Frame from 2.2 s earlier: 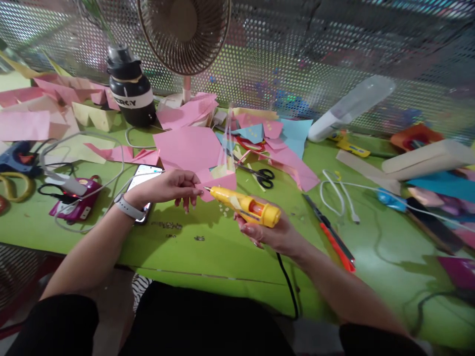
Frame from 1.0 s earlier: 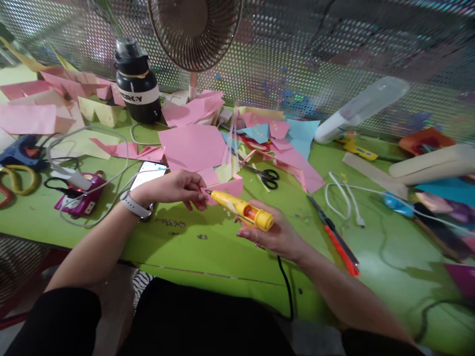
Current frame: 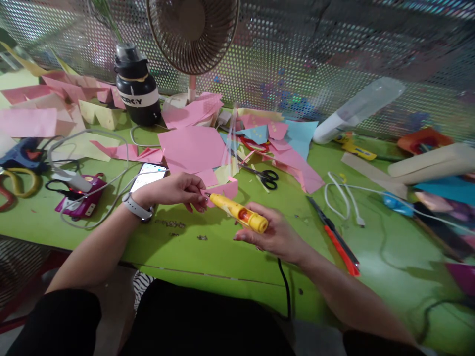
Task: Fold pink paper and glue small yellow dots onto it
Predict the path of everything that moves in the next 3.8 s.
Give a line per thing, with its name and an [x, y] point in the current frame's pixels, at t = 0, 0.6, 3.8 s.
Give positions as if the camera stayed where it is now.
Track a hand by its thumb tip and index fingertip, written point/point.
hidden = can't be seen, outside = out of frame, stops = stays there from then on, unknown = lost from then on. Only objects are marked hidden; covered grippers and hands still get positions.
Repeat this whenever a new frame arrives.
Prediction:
yellow hot glue gun: [242, 214] [243, 212] [277, 220]
folded pink paper: [224, 190] [226, 190] [164, 121]
left hand: [209, 201]/[205, 202] [209, 202]/[205, 202] [148, 147]/[152, 144]
right hand: [232, 239]/[246, 228] [236, 237]/[247, 227] [291, 137]/[291, 136]

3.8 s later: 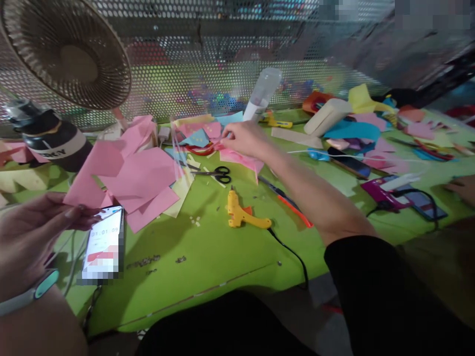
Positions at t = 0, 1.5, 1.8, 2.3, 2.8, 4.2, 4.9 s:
folded pink paper: [93, 176] [143, 196] [153, 201] [161, 202] [171, 201] stops
metal tweezers: hidden [213, 164] [208, 169] [215, 180] [228, 190] [221, 222] [219, 223]
left hand: [84, 208]/[87, 204] [132, 215]/[131, 212] [142, 215]/[139, 212] [149, 216]/[148, 214] [165, 213]/[163, 215] stops
right hand: [222, 142]/[222, 140] [210, 156]/[217, 161] [195, 173]/[205, 170] [201, 190]/[208, 189] [211, 194]/[212, 191] [204, 226]/[198, 223] [204, 224]/[198, 226]

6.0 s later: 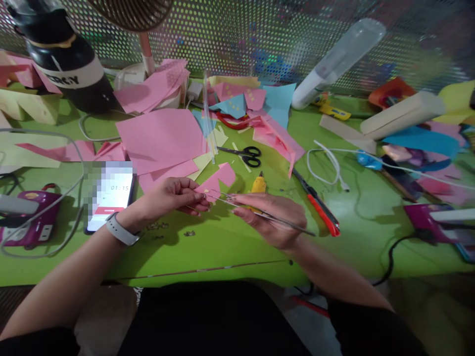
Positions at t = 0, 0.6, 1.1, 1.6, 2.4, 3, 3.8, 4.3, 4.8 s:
folded pink paper: [215, 183] [219, 181] [220, 183] [224, 182] [224, 193] [223, 199] [223, 204] [223, 205] [222, 209]
metal tweezers: [261, 213] [256, 183] [253, 183] [252, 183] [254, 185] stops
small yellow paper dot: [207, 192] [208, 192] [209, 194] [209, 194] [211, 198] [212, 204] [215, 207] [213, 209] [214, 212]
left hand: [207, 197]/[204, 198] [211, 199]/[206, 198] [213, 201]/[206, 200] [215, 202]/[208, 200] [216, 208]/[211, 208] [216, 213]/[211, 212] [216, 216]/[215, 214] [216, 214]/[214, 215] [216, 223]/[215, 221]
right hand: [234, 208]/[231, 200] [247, 179]/[243, 180] [245, 177]/[240, 182] [246, 176]/[240, 181] [245, 179]/[241, 183] [241, 180]/[239, 184] [241, 182]/[239, 187] [242, 185]/[238, 185] [240, 185]/[239, 191]

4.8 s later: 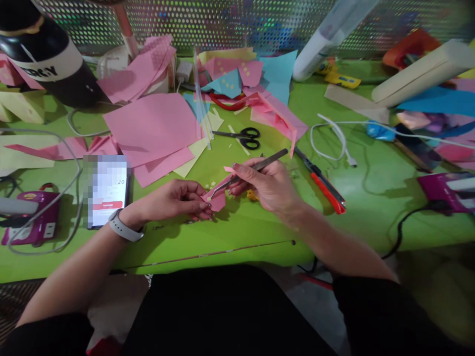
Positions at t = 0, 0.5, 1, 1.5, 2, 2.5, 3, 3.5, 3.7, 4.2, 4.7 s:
yellow hot glue gun: [252, 195] [252, 195] [252, 195] [252, 195] [252, 195] [252, 195] [252, 195] [252, 195] [252, 195] [265, 189] [275, 205]
folded pink paper: [217, 196] [218, 199] [218, 202] [217, 204] [218, 205] [219, 206] [225, 193] [216, 182] [216, 184] [208, 177] [205, 177]
metal tweezers: [249, 171] [249, 171] [247, 173] [250, 174] [248, 175] [250, 175] [285, 149] [249, 156] [230, 158] stops
left hand: [211, 210]/[211, 208] [213, 211]/[212, 210] [214, 212]/[214, 211] [215, 211]/[212, 213] [213, 214]/[210, 214] [214, 216]/[210, 215] [212, 203]/[205, 209] [201, 181]/[195, 197] [201, 202]/[196, 197] [196, 199]/[189, 191] [191, 199]/[184, 194]
right hand: [232, 169]/[233, 175] [233, 169]/[233, 175] [232, 171]/[231, 177] [234, 172]/[233, 177] [231, 174]/[232, 181] [234, 172]/[234, 179] [270, 144]/[263, 149] [245, 158]/[228, 148] [259, 151]/[240, 136] [272, 197]/[271, 189] [263, 220]/[268, 209]

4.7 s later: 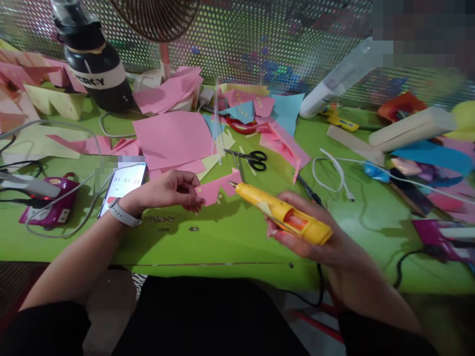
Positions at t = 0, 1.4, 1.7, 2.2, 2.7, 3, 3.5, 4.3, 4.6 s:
yellow hot glue gun: [286, 215] [243, 215] [245, 215] [262, 215] [241, 225] [238, 223] [256, 229] [256, 225] [256, 225]
folded pink paper: [219, 186] [218, 187] [219, 186] [212, 175] [218, 183] [218, 184] [212, 175] [204, 159] [204, 162]
left hand: [204, 204]/[198, 199] [205, 206]/[199, 202] [205, 207]/[199, 202] [202, 195]/[193, 188] [204, 202]/[197, 195] [204, 202]/[200, 200] [201, 195]/[193, 187] [192, 177]/[185, 173] [193, 179]/[186, 177]
right hand: [270, 231]/[274, 223] [232, 237]/[247, 226] [234, 236]/[248, 226] [256, 225]/[265, 217] [232, 243]/[244, 227] [227, 242]/[240, 225] [248, 243]/[258, 229] [257, 173]/[244, 169] [247, 164]/[238, 173]

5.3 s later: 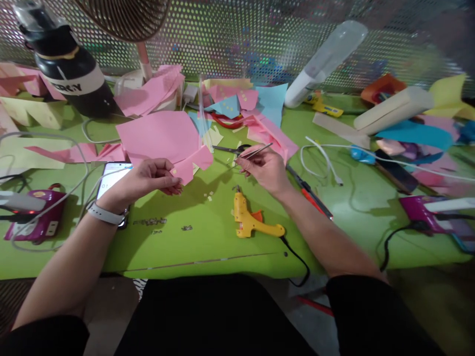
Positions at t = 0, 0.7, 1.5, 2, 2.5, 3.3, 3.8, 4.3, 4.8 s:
folded pink paper: [191, 164] [194, 166] [194, 168] [195, 167] [195, 168] [201, 173] [201, 173] [202, 174] [207, 178]
metal tweezers: [252, 154] [258, 165] [242, 176] [243, 177] [243, 179] [251, 173] [248, 174] [247, 177] [259, 181]
small yellow paper dot: [174, 171] [177, 174] [178, 176] [179, 176] [179, 176] [186, 181] [186, 181] [186, 181] hidden
left hand: [184, 182]/[175, 180] [185, 185]/[178, 179] [185, 185]/[179, 183] [186, 185]/[180, 182] [187, 185]/[180, 183] [194, 190]/[185, 188] [195, 190]/[188, 188] [195, 191]/[187, 189] [199, 199]/[191, 193]
right hand: [237, 161]/[241, 159] [233, 175]/[234, 171] [221, 192]/[219, 186] [221, 191]/[219, 187] [221, 192]/[219, 189] [221, 185]/[223, 186] [222, 184]/[224, 186] [221, 186]/[223, 188] [230, 192]/[231, 194]

